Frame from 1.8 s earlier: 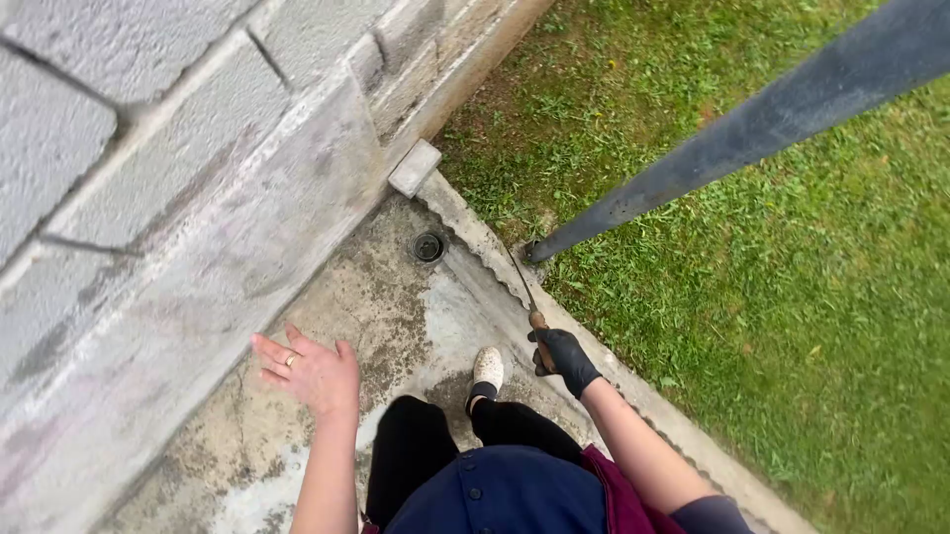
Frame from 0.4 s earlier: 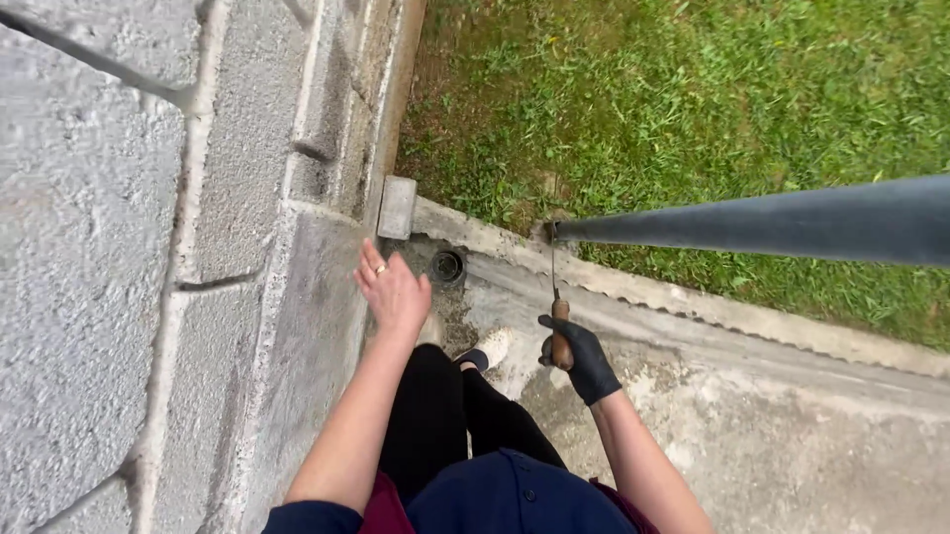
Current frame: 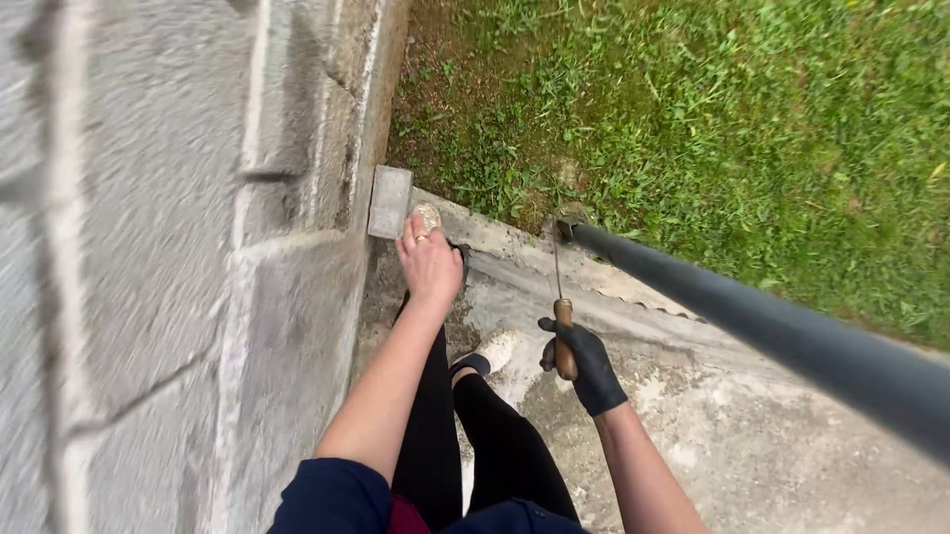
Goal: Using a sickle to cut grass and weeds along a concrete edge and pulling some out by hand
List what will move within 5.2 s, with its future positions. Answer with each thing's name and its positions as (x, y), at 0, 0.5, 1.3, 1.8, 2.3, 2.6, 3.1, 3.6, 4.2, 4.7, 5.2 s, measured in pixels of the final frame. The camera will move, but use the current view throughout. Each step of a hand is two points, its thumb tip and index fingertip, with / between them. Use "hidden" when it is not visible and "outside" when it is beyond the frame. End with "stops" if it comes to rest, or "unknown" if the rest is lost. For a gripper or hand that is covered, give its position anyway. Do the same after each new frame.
sickle with wooden handle: (561, 300) (537, 257) (556, 208) (561, 277) (550, 190) (555, 229) (580, 208) (571, 276) (546, 241) (566, 191) (544, 241)
left hand: (455, 254)/(439, 236) (498, 238)/(518, 223) (489, 222)/(490, 226) (513, 154)/(509, 159) (482, 165)/(481, 165) (487, 154)/(487, 156) (520, 198)/(494, 201) (492, 163)/(486, 171) (477, 222)/(472, 230) (447, 174)/(448, 171) (468, 155)/(469, 150)
right hand: (560, 328)/(543, 324) (530, 276)/(520, 279) (525, 258)/(530, 265) (536, 341)/(531, 323) (513, 231)/(517, 242) (523, 283)/(532, 288) (535, 262)/(547, 267) (538, 330)/(549, 336) (526, 295)/(537, 299) (526, 250)/(535, 255) (522, 290)/(533, 295)

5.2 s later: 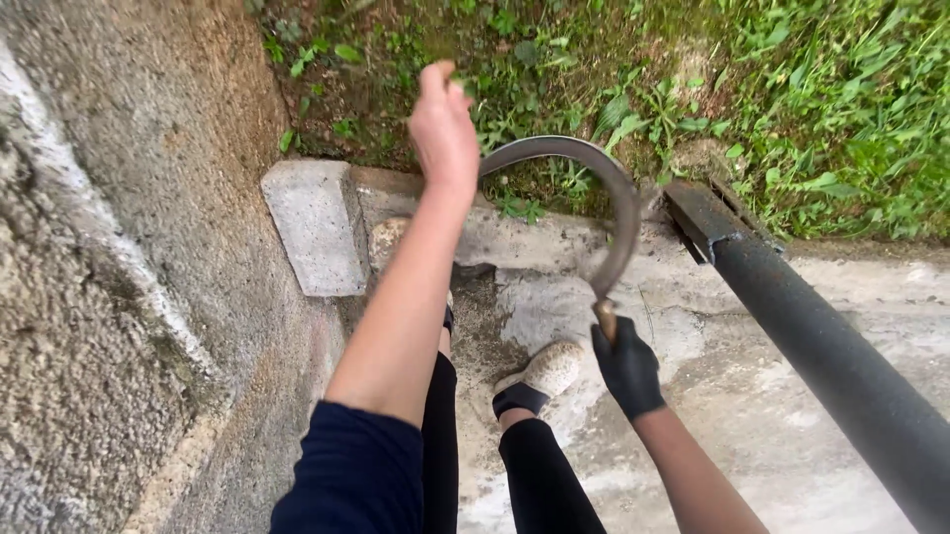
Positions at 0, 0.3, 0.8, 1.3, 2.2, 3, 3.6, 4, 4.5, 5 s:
sickle with wooden handle: (626, 220) (798, 86) (533, 21) outside outside (659, 66) (596, 30) (672, 49) (760, 89) (806, 191)
left hand: (452, 86)/(453, 70) (496, 140)/(449, 81) (436, 170)/(386, 127) (405, 161)/(360, 119) (395, 184)/(353, 149) (442, 183)/(403, 140) (476, 177)/(445, 132) (467, 169)/(436, 130) (450, 160)/(413, 119) (434, 178)/(398, 137)
right hand: (593, 328)/(610, 324) (700, 134)/(686, 144) (508, 114)/(532, 117) outside/(464, 13) outside (587, 69)/(561, 80) (537, 85)/(532, 109) (594, 51)/(594, 65) (612, 76)/(622, 86) (656, 67)/(671, 58)

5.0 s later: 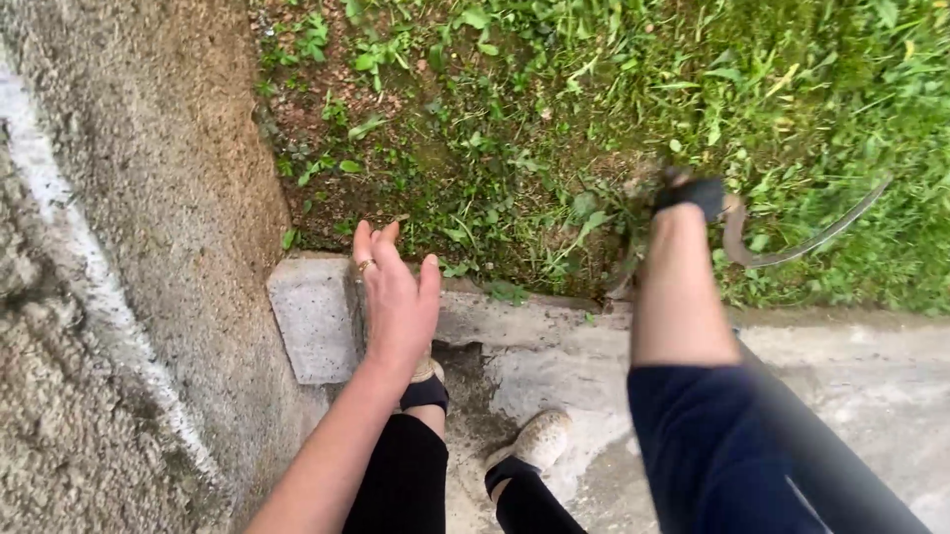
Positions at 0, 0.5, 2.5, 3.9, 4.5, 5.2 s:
sickle with wooden handle: (757, 258) (713, 135) outside outside outside outside
left hand: (431, 267)/(398, 231) (452, 284)/(414, 243) unknown
right hand: (616, 153)/(628, 144) (634, 160)/(602, 151) outside outside outside outside

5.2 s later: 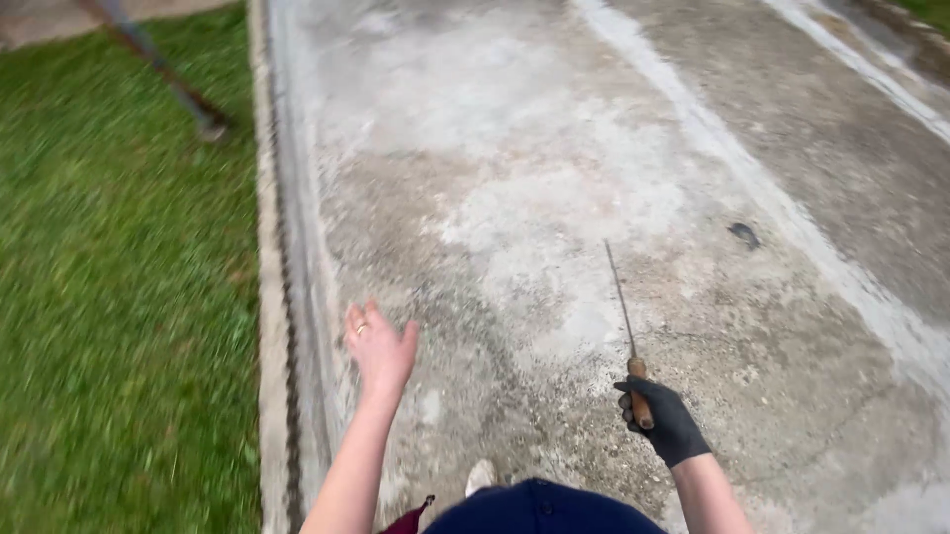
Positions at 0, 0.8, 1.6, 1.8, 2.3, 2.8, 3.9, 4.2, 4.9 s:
sickle with wooden handle: (631, 344) (688, 275) (767, 183) (793, 158) (823, 134) (906, 109) (943, 34) outside outside
left hand: (412, 325)/(367, 302) (501, 183)/(465, 162) (590, 82)/(563, 63) (614, 53)/(587, 44) (699, 22)/(678, 2) (763, 1)/outside outside outside outside
right hand: (631, 378)/(615, 387) (669, 297)/(656, 305) (748, 199)/(733, 206) (773, 171)/(757, 180) (808, 145)/(791, 150) (889, 122)/(868, 127) (933, 43)/(914, 51) outside/(935, 46) outside

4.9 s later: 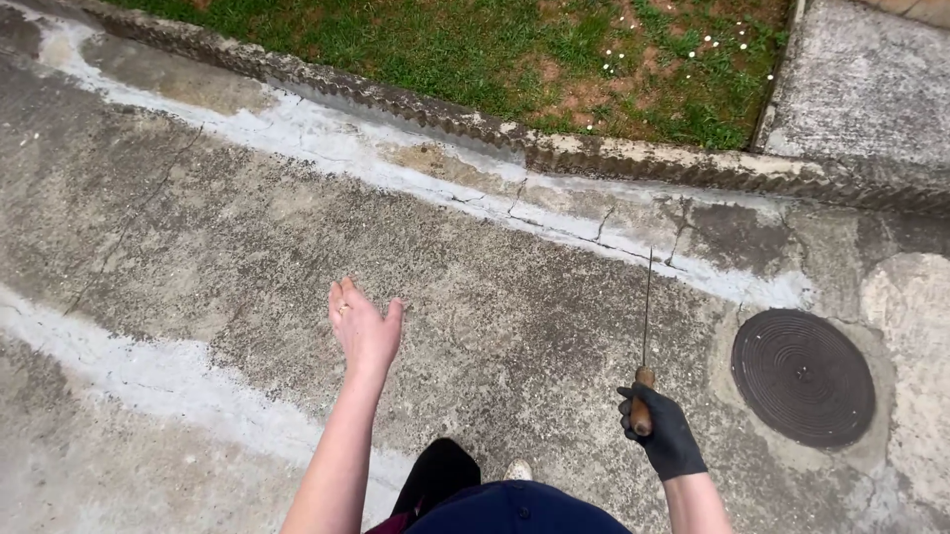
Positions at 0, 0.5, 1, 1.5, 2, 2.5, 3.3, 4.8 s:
sickle with wooden handle: (646, 352) (615, 242) (621, 205) (661, 150) (721, 125) (749, 102) (791, 55) (725, 176)
left hand: (399, 300)/(343, 281) (395, 170)/(350, 154) (438, 112)/(405, 86) (501, 59)/(473, 34) (574, 30)/(547, 4) (636, 5)/outside outside (675, 147)/(672, 147)
right hand: (634, 386)/(619, 391) (608, 272)/(594, 278) (610, 232)/(597, 241) (650, 169)/(638, 178) (706, 138)/(692, 147) (737, 108)/(722, 118) (782, 61)/(769, 67) (687, 172)/(685, 177)

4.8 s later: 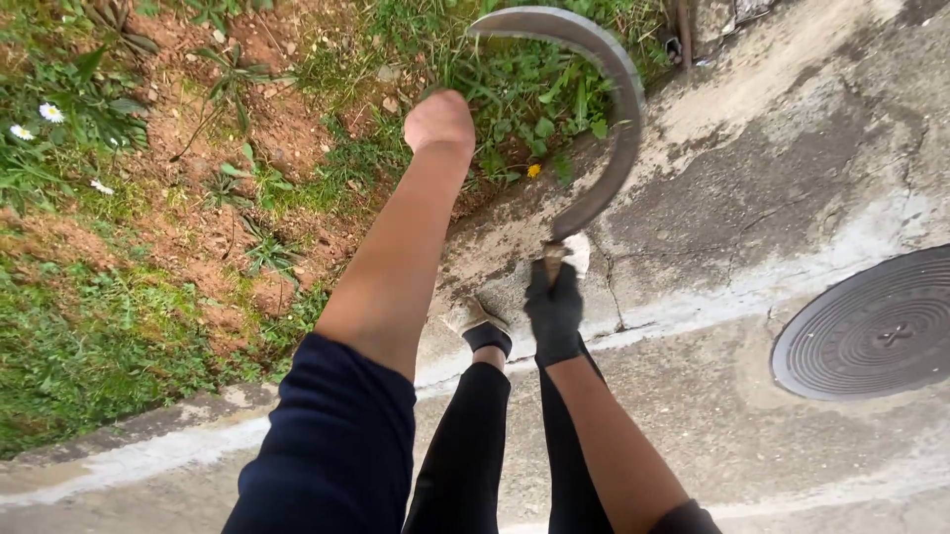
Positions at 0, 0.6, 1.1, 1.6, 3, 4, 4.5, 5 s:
sickle with wooden handle: (628, 133) (402, 262) (439, 165) (665, 333) (596, 113) outside (330, 75) (267, 171)
handful of green grass: (468, 77) (455, 25) hidden hidden hidden hidden hidden hidden
left hand: (453, 133)/(446, 127) (470, 58)/(445, 66) (598, 107)/(558, 71) (548, 124)/(548, 103) (344, 58)/(280, 23) (282, 318)/(244, 310) (280, 344)/(256, 337) (281, 387)/(265, 380)
right hand: (538, 266)/(542, 278) (371, 350)/(386, 350) (400, 370)/(410, 370) (593, 431)/(613, 431) (466, 208)/(465, 212) (448, 118)/(480, 116) (353, 190)/(368, 191) (319, 271)/(336, 251)

